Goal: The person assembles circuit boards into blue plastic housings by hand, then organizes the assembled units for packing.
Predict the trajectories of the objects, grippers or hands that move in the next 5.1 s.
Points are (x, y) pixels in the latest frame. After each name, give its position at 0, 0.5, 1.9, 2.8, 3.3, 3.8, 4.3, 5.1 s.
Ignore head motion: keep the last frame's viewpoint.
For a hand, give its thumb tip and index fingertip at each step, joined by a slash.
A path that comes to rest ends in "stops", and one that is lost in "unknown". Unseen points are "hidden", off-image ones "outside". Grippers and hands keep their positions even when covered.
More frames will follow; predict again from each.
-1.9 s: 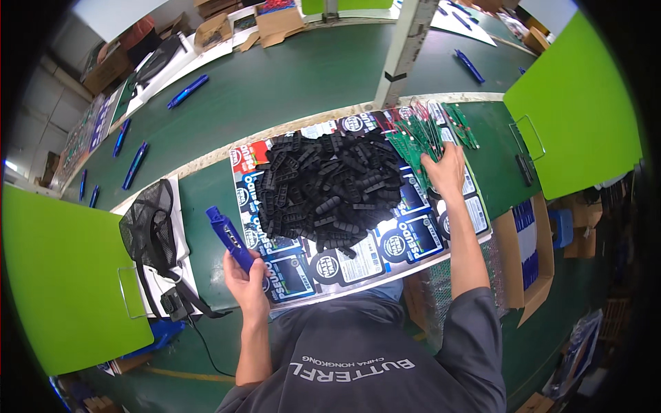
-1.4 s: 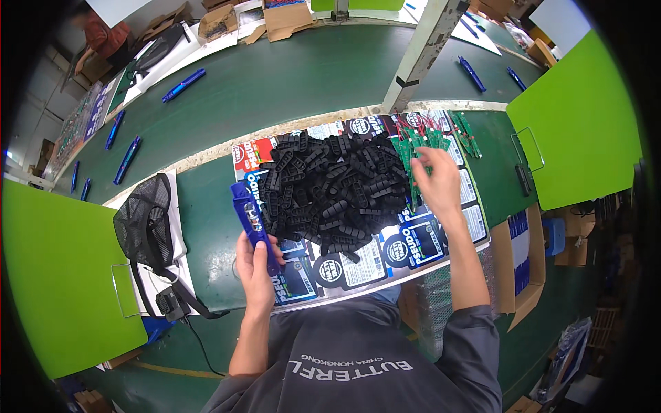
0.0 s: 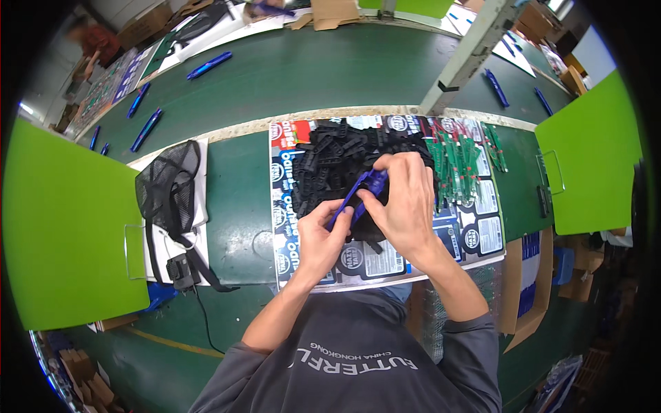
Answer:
blue plastic housing: (357, 198) (352, 206) (362, 201) (352, 195) (366, 200) (369, 194) (291, 94) (299, 80)
green circuit board with red wires: hidden hidden (471, 172) (350, 213) (363, 205) (365, 198) (291, 93) (299, 78)
black rubber button pad: (362, 192) (347, 205) (359, 198) (357, 185) hidden hidden hidden hidden
black rubber button pad: hidden hidden hidden hidden hidden hidden (402, 163) (469, 206)
left hand: (348, 211)/(349, 205) (339, 219)/(340, 215) (351, 215)/(351, 203) (335, 201)/(353, 192) (348, 208)/(362, 198) (353, 214)/(355, 199) (277, 108)/(275, 102) (289, 91)/(287, 84)
right hand: (368, 192)/(377, 169) (465, 157)/(467, 154) (478, 158)/(481, 143) (367, 200)/(369, 183) (372, 194)/(380, 176) (368, 194)/(391, 163) (401, 173)/(402, 159) (473, 206)/(474, 195)

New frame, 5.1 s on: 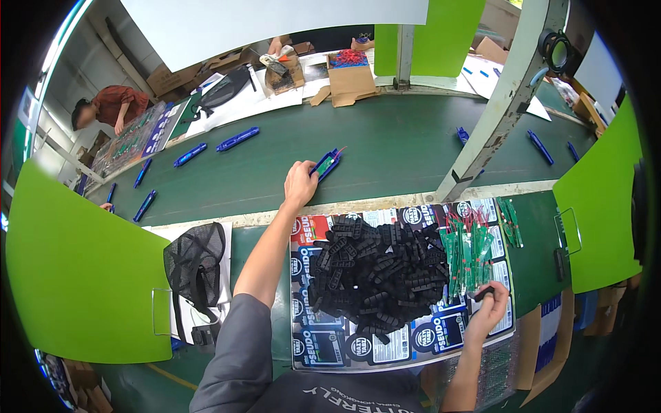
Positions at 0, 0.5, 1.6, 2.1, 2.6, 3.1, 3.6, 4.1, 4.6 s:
blue plastic housing: (324, 167) (282, 182) stops
blue plastic housing: (464, 137) (464, 137) (420, 145) (271, 319) (338, 337) (362, 339) (358, 336) (355, 336) (350, 336)
green circuit board with red wires: (324, 166) (283, 182) stops
green circuit board with red wires: hidden hidden hidden hidden hidden hidden hidden (485, 250) (458, 283)
black rubber button pad: (483, 294) (506, 285) (499, 291) (516, 281) (364, 306) (355, 309) stops
left hand: (316, 174)/(314, 166) (352, 158)/(351, 150) (388, 149)/(389, 128) (302, 297)/(300, 277) (357, 320)/(360, 305) (360, 320)/(360, 311) (344, 322)/(344, 314) stops
right hand: (487, 294)/(490, 284) (506, 287)/(508, 281) (501, 289)/(502, 284) (521, 281)/(523, 272) (375, 309)/(377, 302) (374, 309)/(397, 288) (482, 242)/(487, 237) (490, 228)/(494, 220) (470, 275)/(474, 256)

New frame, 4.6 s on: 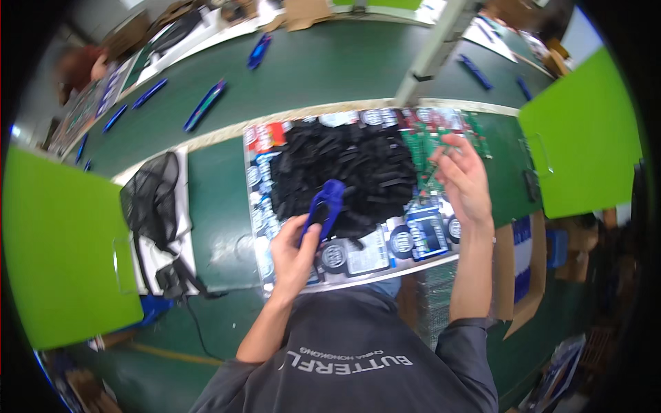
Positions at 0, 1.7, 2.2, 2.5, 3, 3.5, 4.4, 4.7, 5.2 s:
blue plastic housing: (321, 214) (322, 210) (331, 214) (333, 200) (301, 171) (306, 73) (308, 97) stops
green circuit board with red wires: (432, 170) (316, 228) (328, 218) (329, 203) (296, 173) (307, 70) (320, 100) stops
black rubber button pad: (321, 213) (326, 197) hidden hidden hidden hidden hidden hidden hidden
clear plastic tray: hidden hidden hidden hidden hidden hidden (477, 290) (477, 290) (458, 283)
left hand: (316, 226)/(317, 217) (307, 214)/(321, 202) (317, 215)/(330, 204) (330, 218)/(332, 201) (300, 189)/(299, 174) (294, 86)/(293, 78) (224, 150)/(225, 126) (220, 162)/(216, 145) (292, 219)/(296, 203)
right hand: (444, 159)/(444, 142) (333, 210)/(329, 195) (340, 204)/(343, 184) (337, 197)/(358, 157) (374, 199)/(389, 174) (396, 213)/(406, 200) (409, 213)/(417, 208) (456, 270)/(454, 274) (432, 286)/(429, 290)

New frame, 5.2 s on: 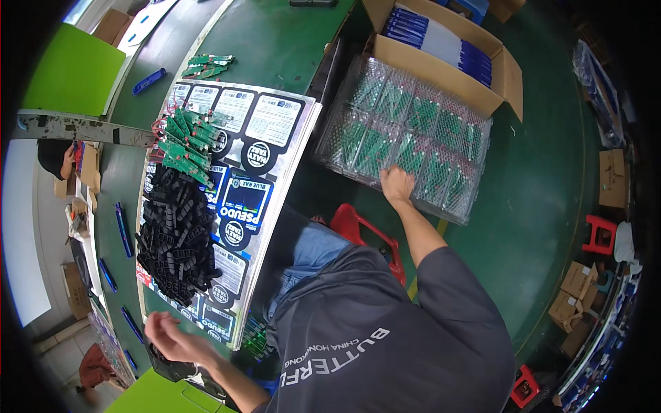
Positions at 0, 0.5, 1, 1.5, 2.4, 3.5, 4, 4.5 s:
clear plastic tray: (405, 139) (412, 137) (408, 199) (427, 213) (368, 80) (341, 53) (346, 48) (352, 39)
left hand: (165, 320)/(157, 310) (324, 205)/(294, 188) (347, 210)/(352, 210) (320, 189)/(327, 188) (325, 54)/(322, 28) (327, 49)/(326, 23) stops
right hand: (386, 172)/(392, 175) (404, 193)/(410, 199) (478, 217)/(495, 210) (516, 206)/(517, 195) (387, 86)/(392, 66) (357, 51)/(360, 43) (318, 94)/(331, 80) (310, 114)/(323, 112)

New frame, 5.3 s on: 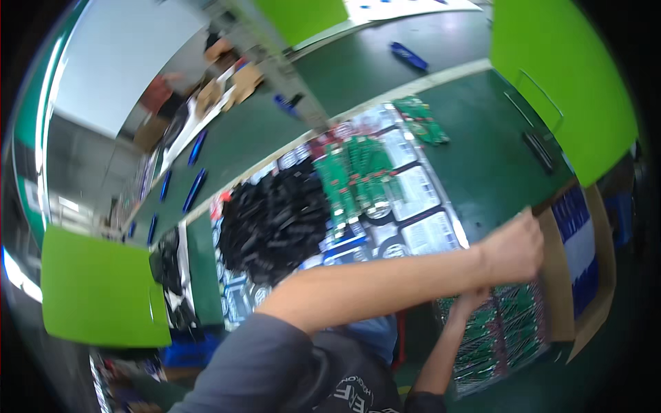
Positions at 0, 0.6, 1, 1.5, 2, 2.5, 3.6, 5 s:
blue plastic housing: (409, 56) (409, 56) (409, 56) (409, 56) (280, 109) (210, 224) (241, 265) (217, 219)
black rubber button pad: hidden hidden hidden hidden hidden (257, 208) (240, 265) (216, 212)
left hand: (527, 261)/(533, 244) (195, 355)/(191, 330) (202, 239)/(205, 227) (268, 121)/(263, 121) (284, 119)/(270, 112) (209, 240)/(211, 223) (238, 274)/(237, 268) (206, 221)/(222, 209)
right hand: (474, 268)/(481, 262) (468, 293)/(472, 283) (336, 234)/(334, 222) (267, 217)/(262, 211) (271, 223)/(262, 217) (258, 213)/(257, 202) (237, 262)/(248, 239) (206, 212)/(203, 196)

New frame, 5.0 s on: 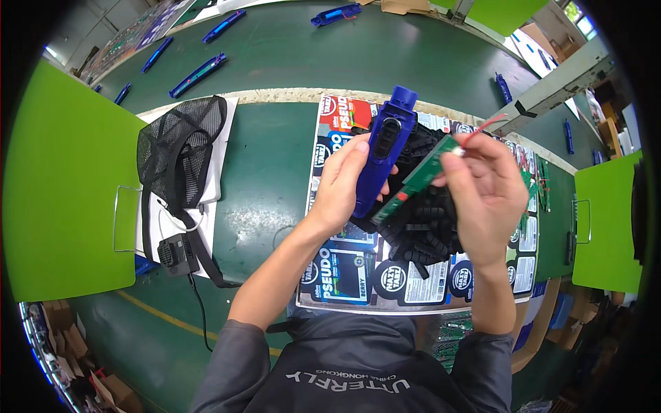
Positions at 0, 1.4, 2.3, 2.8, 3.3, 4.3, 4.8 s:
blue plastic housing: (383, 150) (390, 155) (305, 114) (345, 62) (316, 55) stops
blue plastic housing: (503, 89) (503, 89) (503, 89) (503, 89) (503, 89) (498, 140) (478, 212)
green circuit board with red wires: (416, 181) (389, 152) (302, 114) (345, 60) (317, 54) stops
black rubber button pad: hidden hidden (462, 204) (484, 201) (485, 201) (505, 191) (471, 208)
left hand: (363, 141)/(386, 136) (382, 159)/(395, 152) (324, 113)/(332, 109) (354, 62)/(349, 54) (353, 50)/(356, 40) (452, 137)/(459, 126) (444, 218)/(444, 198)
right hand: (451, 160)/(462, 135) (402, 144)/(429, 114) (459, 211)/(467, 199) (485, 200)/(483, 187) (488, 207)/(491, 195) (504, 200)/(513, 193) (484, 212)/(493, 206)

